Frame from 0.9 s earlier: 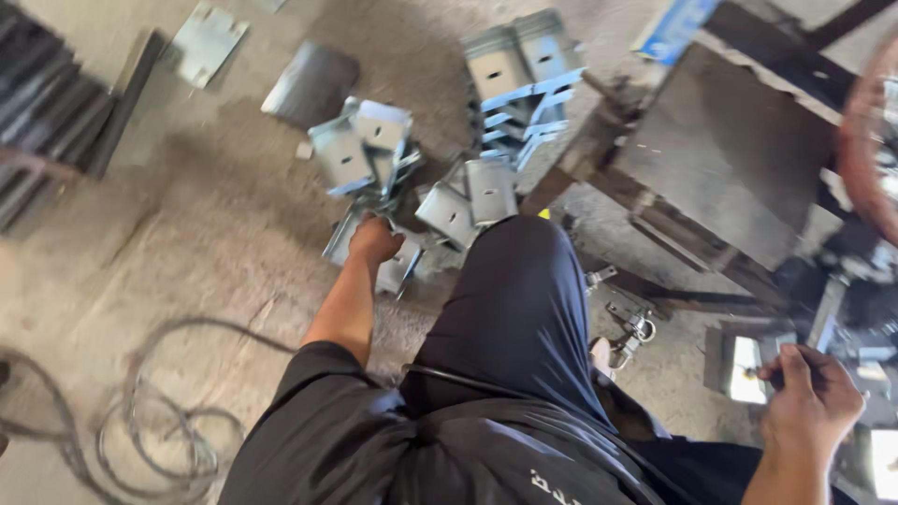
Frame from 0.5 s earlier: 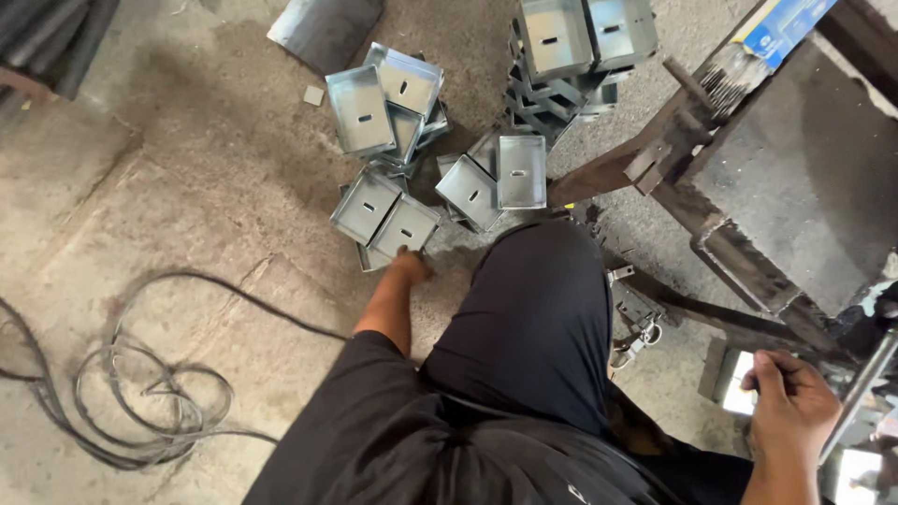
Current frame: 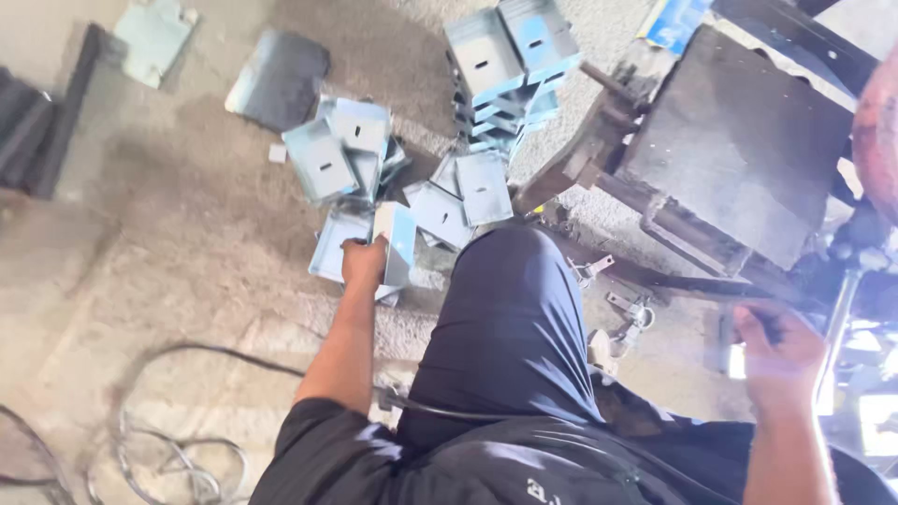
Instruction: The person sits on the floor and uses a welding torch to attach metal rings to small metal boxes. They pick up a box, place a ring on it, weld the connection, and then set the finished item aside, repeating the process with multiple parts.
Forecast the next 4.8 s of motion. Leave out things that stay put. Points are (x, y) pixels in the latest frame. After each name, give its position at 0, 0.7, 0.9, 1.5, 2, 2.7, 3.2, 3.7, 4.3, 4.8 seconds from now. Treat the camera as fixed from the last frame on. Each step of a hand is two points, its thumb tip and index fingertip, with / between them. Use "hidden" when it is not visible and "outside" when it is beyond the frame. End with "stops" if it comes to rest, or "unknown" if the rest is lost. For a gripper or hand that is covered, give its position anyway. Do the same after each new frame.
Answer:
slotted metal box: (394, 243) (744, 262) (754, 247) (811, 298) (790, 252) (790, 252) (790, 252) (790, 252) (778, 251) outside
metal ring with tab: hidden hidden hidden hidden outside (765, 213) (760, 207) (768, 207) (739, 220) outside
ball-peen hammer with metal handle: (842, 309) (842, 309) (842, 309) (842, 309) (842, 309) (852, 304) (882, 312) outside outside (852, 309)
left hand: (380, 226)/(372, 237) (683, 245)/(698, 234) (692, 234)/(702, 223) outside outside (792, 190)/(776, 188) (784, 183)/(781, 174) (785, 181)/(779, 174) (754, 189)/(763, 167) (824, 230)/(843, 224)
right hand: (741, 313)/(741, 309) (778, 326)/(774, 319) (748, 327)/(759, 312) (788, 318)/(813, 296) outside (837, 340)/(890, 334) (852, 369)/(874, 357) outside (894, 402)/outside (836, 370)/(872, 350)

